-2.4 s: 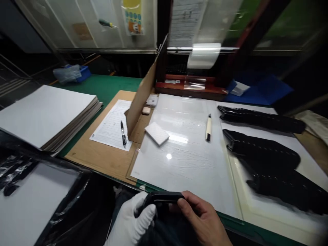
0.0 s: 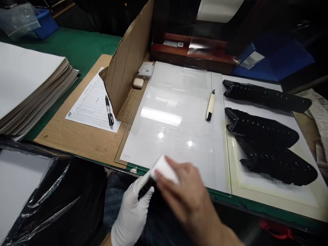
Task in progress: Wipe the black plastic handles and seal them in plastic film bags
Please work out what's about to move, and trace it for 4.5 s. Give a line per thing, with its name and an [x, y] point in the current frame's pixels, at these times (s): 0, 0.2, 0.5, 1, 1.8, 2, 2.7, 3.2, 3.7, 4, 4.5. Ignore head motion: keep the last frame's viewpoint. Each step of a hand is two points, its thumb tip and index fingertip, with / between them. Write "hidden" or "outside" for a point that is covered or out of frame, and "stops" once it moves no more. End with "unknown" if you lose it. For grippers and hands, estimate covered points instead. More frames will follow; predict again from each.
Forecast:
white sponge pad: [165, 170] [179, 156] [171, 155] [181, 158] [167, 188] [173, 189] [175, 165] [175, 164] [196, 197] [169, 178] [153, 172]
curved black plastic handle: [147, 187] [149, 179] [149, 175] [154, 174] [165, 196] [169, 204] [158, 186] [159, 186] [159, 190] [151, 194] hidden
left hand: [152, 186]/[153, 170] [153, 183]/[153, 171] [133, 164]/[152, 161] [142, 165]/[154, 158] unknown
right hand: [169, 178]/[158, 168] [174, 169]/[164, 158] [165, 180]/[150, 171] [175, 180]/[163, 164] [187, 198]/[169, 177] [190, 197]/[171, 177] [182, 180]/[167, 167] [182, 182]/[168, 167] [219, 184]/[188, 164] [173, 210]/[160, 198] [164, 190]/[149, 180]

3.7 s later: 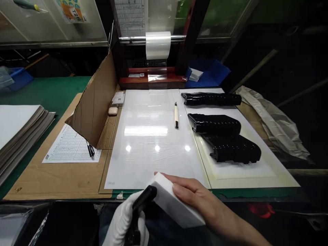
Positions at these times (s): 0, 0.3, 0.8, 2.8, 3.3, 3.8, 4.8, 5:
white sponge pad: [175, 202] [153, 191] [141, 190] [120, 133] stops
curved black plastic handle: [139, 206] [136, 212] hidden outside [246, 186] [144, 160] [155, 153] [158, 151]
clear plastic film bag: hidden hidden hidden hidden hidden hidden [154, 137] [160, 152]
left hand: [139, 201]/[149, 197] [153, 205]/[155, 196] unknown
right hand: [171, 183]/[156, 173] [150, 221]/[132, 212] [144, 205]/[125, 198] unknown

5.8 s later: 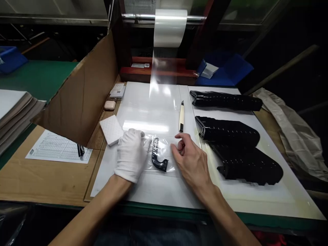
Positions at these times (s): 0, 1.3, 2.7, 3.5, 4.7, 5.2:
white sponge pad: [111, 129] [111, 129] [147, 222] [153, 203] [142, 210] [153, 199]
curved black plastic handle: hidden [123, 231] hidden [128, 229] [128, 237] [134, 220]
left hand: [148, 137]/[143, 136] [113, 238]/[124, 233] unknown
right hand: [172, 145]/[172, 139] [150, 224]/[148, 223] [143, 244]/[135, 222] [148, 225]/[135, 212] [155, 233]/[135, 218] [161, 225]/[146, 204]

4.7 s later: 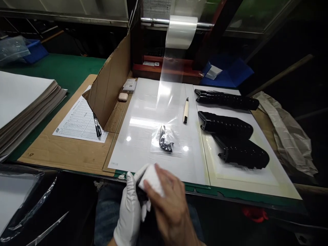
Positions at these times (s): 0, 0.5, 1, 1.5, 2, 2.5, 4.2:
white sponge pad: [151, 180] [160, 174] [161, 193] [165, 183] [165, 170] [168, 167] [132, 179]
curved black plastic handle: [142, 193] [147, 182] [148, 197] [149, 193] [149, 190] [148, 187] hidden
left hand: [133, 170]/[147, 167] [141, 174]/[150, 170] [149, 189]/[151, 174] unknown
right hand: [164, 191]/[150, 177] [169, 187]/[158, 169] [170, 198]/[156, 180] [167, 190]/[159, 173] [168, 184]/[156, 170] [168, 182]/[158, 169] [142, 189]/[132, 172]

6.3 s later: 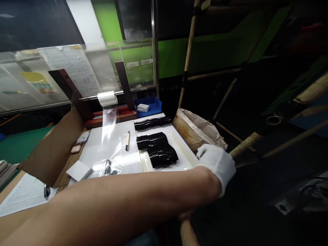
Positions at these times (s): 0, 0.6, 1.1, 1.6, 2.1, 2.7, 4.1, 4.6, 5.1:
curved black plastic handle: hidden [127, 205] [78, 192] [108, 158] [105, 156] [108, 164] [112, 164] stops
cream utility knife: [128, 141] [128, 141] [128, 141] [128, 141] [128, 141] [128, 141] [123, 127] [109, 137] [120, 137]
clear plastic film bag: [111, 165] [111, 165] [111, 165] [111, 165] [112, 168] [110, 177] [113, 175] stops
left hand: [222, 181]/[243, 184] [123, 182]/[140, 184] [86, 178]/[103, 175] [98, 185]/[101, 177] [99, 181]/[100, 182] [101, 171]/[104, 170] [101, 152]/[98, 140] [109, 149]/[110, 135] [108, 145]/[109, 139]

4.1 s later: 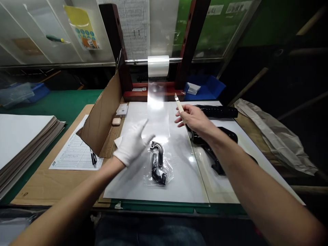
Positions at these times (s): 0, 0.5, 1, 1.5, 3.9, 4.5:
curved black plastic handle: [155, 172] [155, 172] [155, 172] [155, 172] outside outside
curved black plastic handle: [159, 151] [159, 151] [159, 151] [159, 151] outside outside
cream utility knife: [180, 109] [154, 117] [167, 121] [165, 127] hidden hidden
clear plastic film bag: [159, 164] [159, 164] [159, 164] [159, 164] outside outside
left hand: [156, 136]/[151, 120] [153, 131]/[152, 115] [152, 126]/[153, 120] [155, 143]/[159, 142] outside outside
right hand: [176, 114]/[172, 115] [158, 119]/[155, 121] [168, 124]/[167, 124] [167, 145]/[165, 135] unknown

